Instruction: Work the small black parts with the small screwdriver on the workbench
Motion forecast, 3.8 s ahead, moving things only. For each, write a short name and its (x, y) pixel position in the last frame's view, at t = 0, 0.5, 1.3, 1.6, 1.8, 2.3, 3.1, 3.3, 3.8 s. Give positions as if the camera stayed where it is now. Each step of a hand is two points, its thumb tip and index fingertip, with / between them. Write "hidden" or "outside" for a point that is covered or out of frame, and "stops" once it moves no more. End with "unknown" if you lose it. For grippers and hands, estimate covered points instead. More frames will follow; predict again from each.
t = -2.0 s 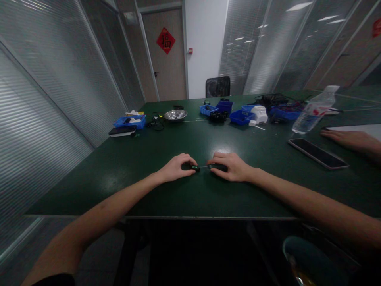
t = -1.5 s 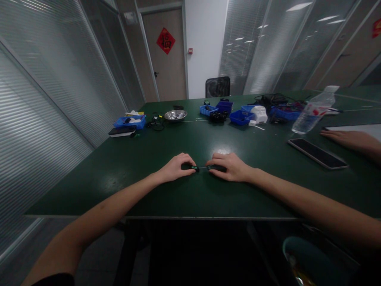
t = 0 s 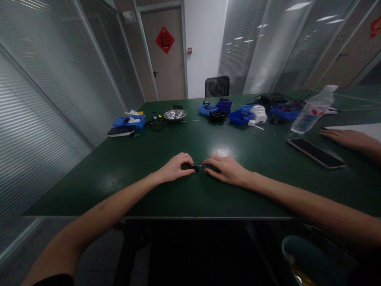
small black-handled screwdriver: (210, 167) (216, 156) stops
small black plastic part: (190, 168) (191, 168) (131, 146) (109, 148) (111, 147) stops
left hand: (195, 172)/(193, 170) (195, 172)/(196, 170) (135, 148)/(134, 145) (112, 149)/(108, 148) (115, 149)/(110, 147) (106, 151)/(109, 148) (107, 145)/(106, 143) (108, 145)/(106, 143) (116, 146)/(115, 145)
right hand: (207, 172)/(203, 165) (211, 159)/(209, 155) stops

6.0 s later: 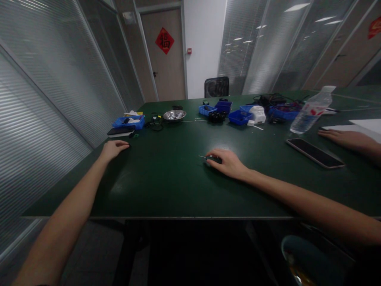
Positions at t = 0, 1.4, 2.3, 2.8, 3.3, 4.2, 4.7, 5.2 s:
small black-handled screwdriver: (213, 159) (212, 170) (211, 170) (211, 170) (211, 172) (207, 173) (210, 168) (212, 165)
small black plastic part: (125, 147) (188, 171) (188, 171) (188, 171) (188, 171) (190, 173) (190, 171) (181, 163)
tiny green part: hidden (193, 170) (192, 169) (192, 169) (193, 169) hidden hidden (179, 175)
left hand: (129, 147)/(127, 145) (191, 174)/(193, 170) (192, 174)/(193, 171) (192, 174)/(193, 171) (193, 174)/(194, 171) (195, 177)/(195, 173) (193, 177)/(196, 165) (184, 168)/(186, 165)
right hand: (209, 161)/(207, 158) (209, 175)/(204, 171) (209, 175)/(203, 170) (208, 175)/(202, 170) (208, 176)/(201, 171) (206, 178)/(199, 172) (207, 171)/(204, 166) (208, 168)/(205, 162)

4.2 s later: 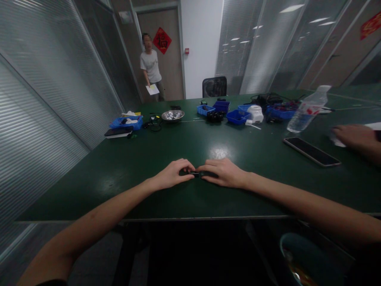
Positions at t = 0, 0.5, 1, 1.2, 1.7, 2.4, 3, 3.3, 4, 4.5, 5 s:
small black-handled screwdriver: (206, 173) (209, 168) stops
small black plastic part: (189, 173) (189, 172) (180, 163) (175, 171) (173, 166) (119, 150) (114, 149) stops
left hand: (194, 178)/(194, 174) (192, 177)/(195, 166) (183, 169)/(184, 165) (178, 178)/(182, 175) (176, 172)/(178, 168) (124, 152)/(120, 150) (125, 151)/(121, 150) unknown
right hand: (205, 178)/(198, 172) (206, 171)/(202, 166) (207, 168)/(204, 163) (207, 168)/(204, 163) (206, 170)/(203, 164) stops

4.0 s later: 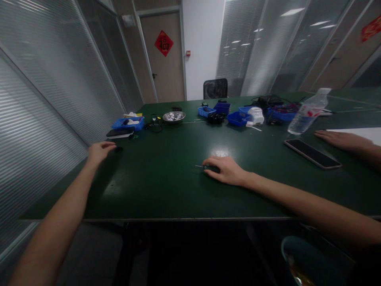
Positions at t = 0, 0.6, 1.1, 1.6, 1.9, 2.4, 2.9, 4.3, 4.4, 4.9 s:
small black plastic part: (117, 149) (118, 149) (118, 149) (118, 149) (119, 149) (130, 148) (186, 167) (190, 171) stops
left hand: (115, 148)/(113, 145) (120, 148)/(118, 147) (120, 148)/(118, 147) (119, 148)/(119, 147) (120, 147)/(118, 148) (134, 150)/(134, 149) (192, 171)/(193, 168) (194, 175)/(196, 172) stops

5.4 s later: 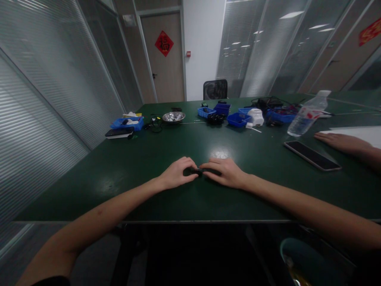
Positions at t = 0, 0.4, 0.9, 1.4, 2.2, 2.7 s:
small black-handled screwdriver: (209, 171) (212, 167) (212, 163) stops
small black plastic part: (192, 172) (185, 166) (187, 166) (186, 165) (119, 148) hidden
left hand: (197, 176)/(196, 173) (189, 168)/(189, 166) (188, 175)/(190, 157) (188, 170)/(191, 157) (127, 149)/(124, 149) unknown
right hand: (206, 175)/(201, 169) (207, 170)/(202, 164) (209, 165)/(204, 160) stops

